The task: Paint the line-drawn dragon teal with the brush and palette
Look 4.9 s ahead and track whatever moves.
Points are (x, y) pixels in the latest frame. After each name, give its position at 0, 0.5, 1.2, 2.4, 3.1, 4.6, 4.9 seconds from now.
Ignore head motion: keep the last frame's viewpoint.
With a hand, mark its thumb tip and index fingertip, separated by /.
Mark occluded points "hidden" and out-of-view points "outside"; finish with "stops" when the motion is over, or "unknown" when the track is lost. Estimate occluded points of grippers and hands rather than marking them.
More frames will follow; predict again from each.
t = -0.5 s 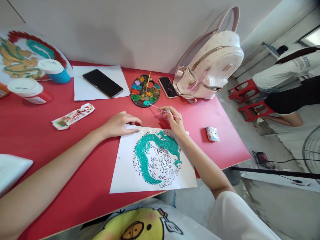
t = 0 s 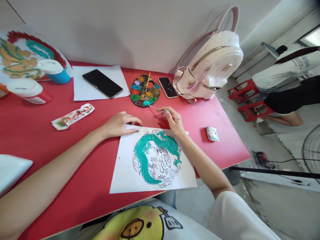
pink paintbrush: (165, 112) (169, 114) (172, 117) (162, 129) stops
paper sheet with teal dragon line drawing: (154, 158) (154, 158) (155, 149) stops
left hand: (138, 129)/(140, 127) (138, 129)/(140, 127) (135, 123)/(139, 123) (132, 122)/(138, 122) stops
right hand: (165, 110)/(158, 113) (177, 103)/(166, 114) (171, 107)/(167, 118) (156, 126)/(154, 136) stops

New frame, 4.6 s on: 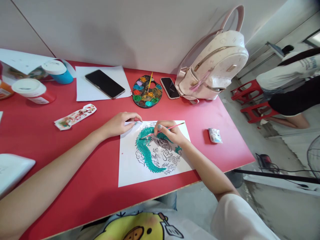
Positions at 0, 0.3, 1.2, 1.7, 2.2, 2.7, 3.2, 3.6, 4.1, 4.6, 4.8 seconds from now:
pink paintbrush: (163, 131) (163, 131) (163, 129) (163, 130) (163, 128) (164, 130) (164, 128) (164, 130) (165, 131) (168, 127) (179, 121)
right hand: (158, 125)/(155, 136) (158, 126)/(156, 137) (159, 123)/(156, 134) (159, 123)/(157, 135) (159, 123)/(156, 134) (160, 122)/(157, 135) (160, 122)/(157, 134) (161, 121)/(158, 135) (161, 123)/(158, 136) (164, 119)/(161, 134) (173, 114)/(166, 127)

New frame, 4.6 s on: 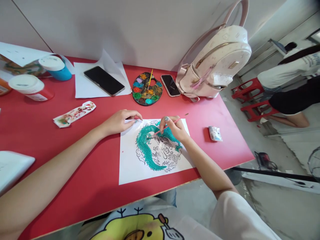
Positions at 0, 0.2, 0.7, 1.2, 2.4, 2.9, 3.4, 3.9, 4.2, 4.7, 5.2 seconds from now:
pink paintbrush: (168, 125) (179, 119) (197, 140) (201, 158) (193, 146) (194, 143) (202, 156) (177, 106) (171, 96) stops
paper sheet with teal dragon line drawing: (156, 147) (156, 147) (163, 151) (163, 156) (140, 166) (149, 153) (141, 146) (139, 144) stops
left hand: (134, 120)/(140, 121) (137, 121)/(140, 120) (133, 122)/(131, 112) (117, 148)/(111, 128) (118, 136)/(121, 131) (140, 118)/(145, 97) (154, 153)/(164, 153) (199, 229)/(194, 227) (205, 203)/(197, 201) (179, 148)/(173, 155) (136, 108)/(133, 116)
right hand: (164, 117)/(161, 132) (174, 111)/(166, 125) (196, 138)/(185, 139) (200, 154)/(189, 154) (184, 146)/(182, 146) (181, 141)/(188, 145) (192, 150)/(191, 153) (170, 104)/(162, 111) (168, 91)/(157, 97) (172, 91)/(163, 98) (166, 92)/(161, 99)

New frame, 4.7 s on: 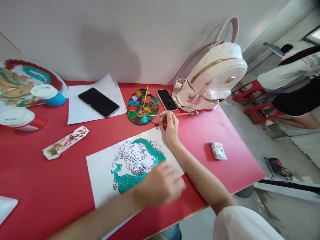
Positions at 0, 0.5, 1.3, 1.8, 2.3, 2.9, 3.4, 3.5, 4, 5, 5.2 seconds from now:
pink paintbrush: (173, 115) (170, 115) (171, 118) (164, 137) (165, 140) stops
left hand: (180, 177)/(174, 184) (134, 128)/(131, 135) stops
right hand: (169, 110)/(161, 116) (163, 112)/(159, 118) (168, 113)/(164, 122) (158, 132)/(157, 144) (158, 137)/(154, 147) (156, 138)/(153, 149) stops

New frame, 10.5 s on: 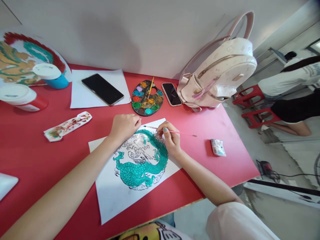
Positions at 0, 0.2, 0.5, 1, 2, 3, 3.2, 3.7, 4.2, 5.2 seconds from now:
pink paintbrush: (170, 131) (170, 131) (168, 132) (168, 131) (168, 130) (169, 130) (168, 132) (167, 132) (169, 124) (168, 123)
right hand: (165, 128)/(156, 133) (163, 129)/(156, 137) (160, 130)/(155, 138) (161, 128)/(156, 138) (162, 127)/(157, 138) (164, 127)/(159, 138) (164, 128)/(159, 139) (164, 128)/(159, 139) (166, 122)/(157, 122) (166, 121)/(157, 124)

